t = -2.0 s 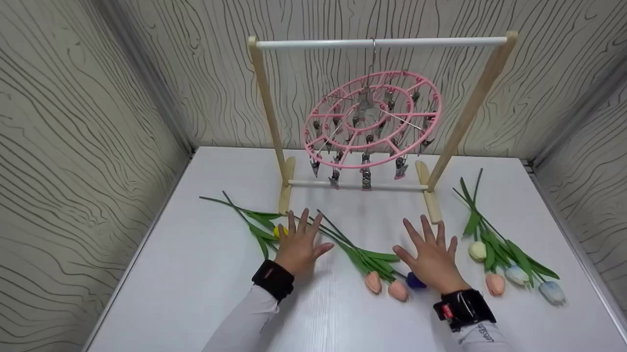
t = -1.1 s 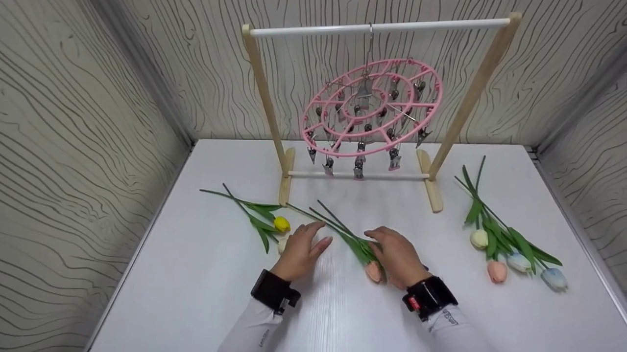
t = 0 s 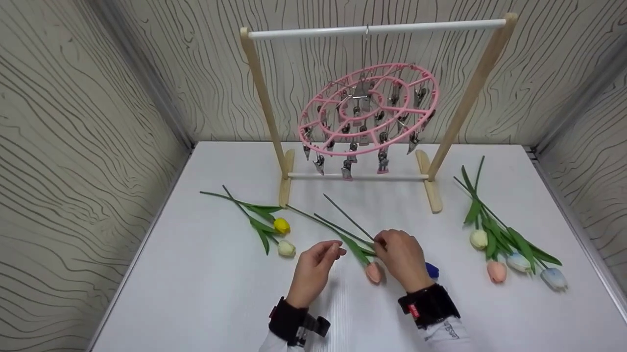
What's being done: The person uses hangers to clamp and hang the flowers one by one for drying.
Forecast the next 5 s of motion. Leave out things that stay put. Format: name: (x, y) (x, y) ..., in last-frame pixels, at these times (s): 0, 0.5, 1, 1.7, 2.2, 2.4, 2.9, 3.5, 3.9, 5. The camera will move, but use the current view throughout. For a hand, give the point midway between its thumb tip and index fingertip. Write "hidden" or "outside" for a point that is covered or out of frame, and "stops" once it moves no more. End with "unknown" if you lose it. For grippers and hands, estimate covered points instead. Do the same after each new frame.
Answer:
peach tulip: (370, 239) (369, 246) (364, 248) (358, 234) (350, 214) (345, 207) (341, 193) (341, 187) (343, 183) (350, 178)
left hand: (349, 253) (364, 250) (371, 249) (364, 232) (351, 212) (344, 204) (340, 192) (341, 186) (343, 182) (348, 177)
right hand: (381, 254) (379, 260) (375, 267) (376, 263) (381, 195) (373, 173) (363, 170) (373, 168) (376, 169) (370, 173)

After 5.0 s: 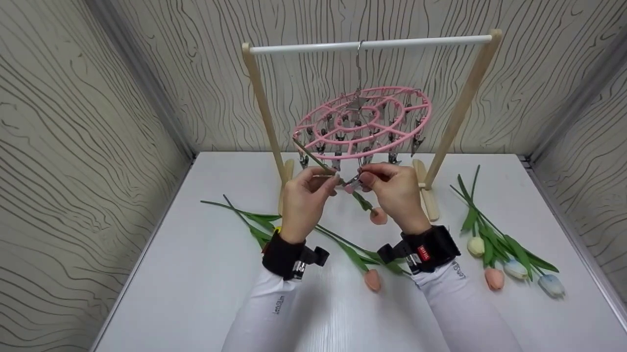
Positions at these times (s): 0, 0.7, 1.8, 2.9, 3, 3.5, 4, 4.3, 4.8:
peach tulip: (347, 186) (341, 186) (336, 183) (323, 175) stops
dark blue tulip: (362, 250) (362, 250) (362, 250) (362, 250) (362, 250) (362, 250) (364, 252) (366, 253) (378, 245)
left hand: (345, 185) (340, 183) (331, 184) (328, 249) (330, 252) (342, 263) (348, 266) (349, 268) (348, 260)
right hand: (367, 181) (372, 185) (407, 241) (404, 265) (402, 266) (389, 266) (395, 269) (400, 269) (408, 264)

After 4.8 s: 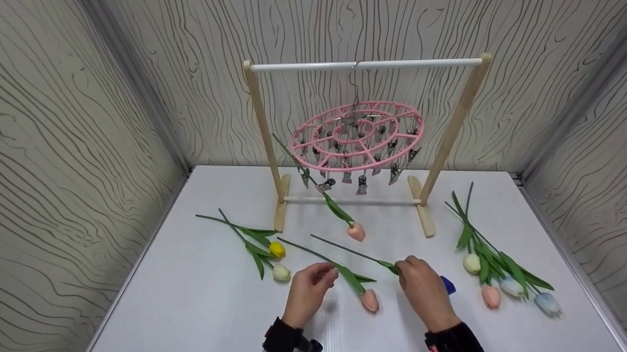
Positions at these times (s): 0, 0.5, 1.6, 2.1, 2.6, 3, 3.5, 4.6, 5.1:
dark blue tulip: (376, 261) (366, 269) (366, 253) (361, 243) (354, 234) (336, 218) (334, 197) (350, 189) (352, 190)
left hand: (345, 276) (353, 261) (375, 253) (368, 241) (360, 232) (340, 221) (342, 198) (361, 182) (365, 185)
right hand: (405, 280) (395, 290) (383, 278) (386, 231) (358, 187) (357, 194) (372, 189) (379, 193) (378, 194)

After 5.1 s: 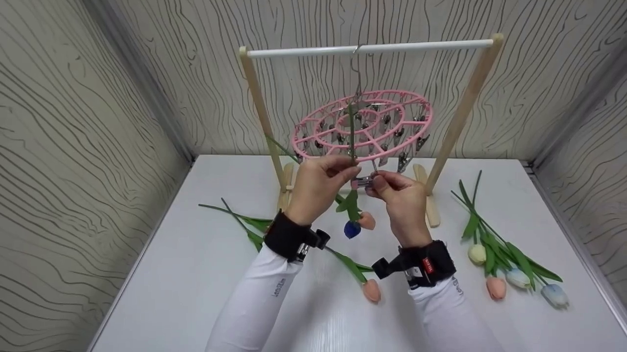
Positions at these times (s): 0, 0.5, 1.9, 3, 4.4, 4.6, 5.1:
dark blue tulip: (353, 181) (351, 184) (351, 186) (372, 188) stops
peach tulip: (334, 252) (334, 252) (334, 252) (334, 252) (338, 258) (341, 259) (349, 257)
left hand: (366, 176) (363, 176) (349, 186) (340, 247) (333, 274) (334, 273) (341, 262)
right hand: (380, 184) (372, 185) (395, 218) (383, 259) (370, 275) (376, 274) (384, 280)

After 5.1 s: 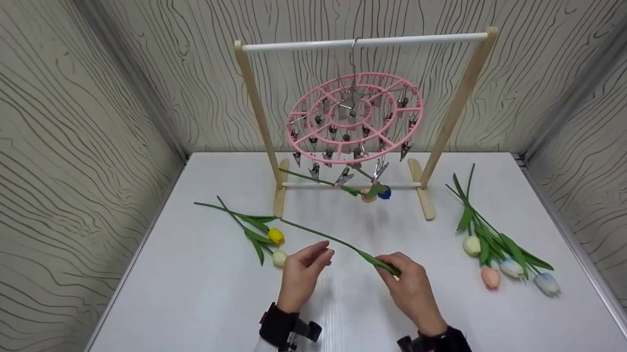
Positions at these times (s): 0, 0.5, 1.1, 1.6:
peach tulip: (351, 247) (350, 254) (353, 250) (368, 245)
left hand: (339, 256) (353, 255) (361, 252) (373, 247)
right hand: (382, 273) (377, 281) (416, 229) (423, 150)

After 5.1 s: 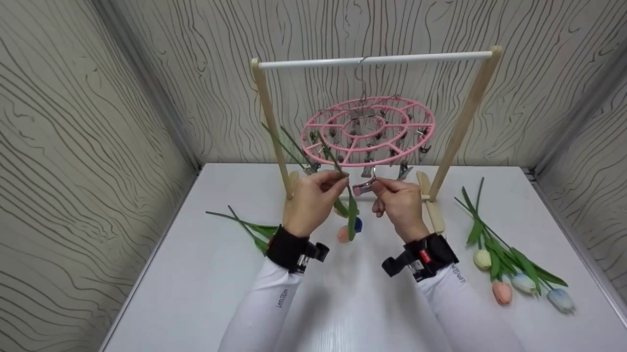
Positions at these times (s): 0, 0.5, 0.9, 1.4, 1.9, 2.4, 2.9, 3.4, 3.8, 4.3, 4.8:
left hand: (356, 188) (361, 186) (361, 184) (360, 183) (359, 183) (354, 185) (345, 187) (340, 205) (332, 231) (334, 258) (343, 274)
right hand: (378, 190) (378, 191) (377, 190) (375, 191) (373, 191) (382, 195) (413, 226) (431, 240) (444, 257) (468, 258) (508, 250)

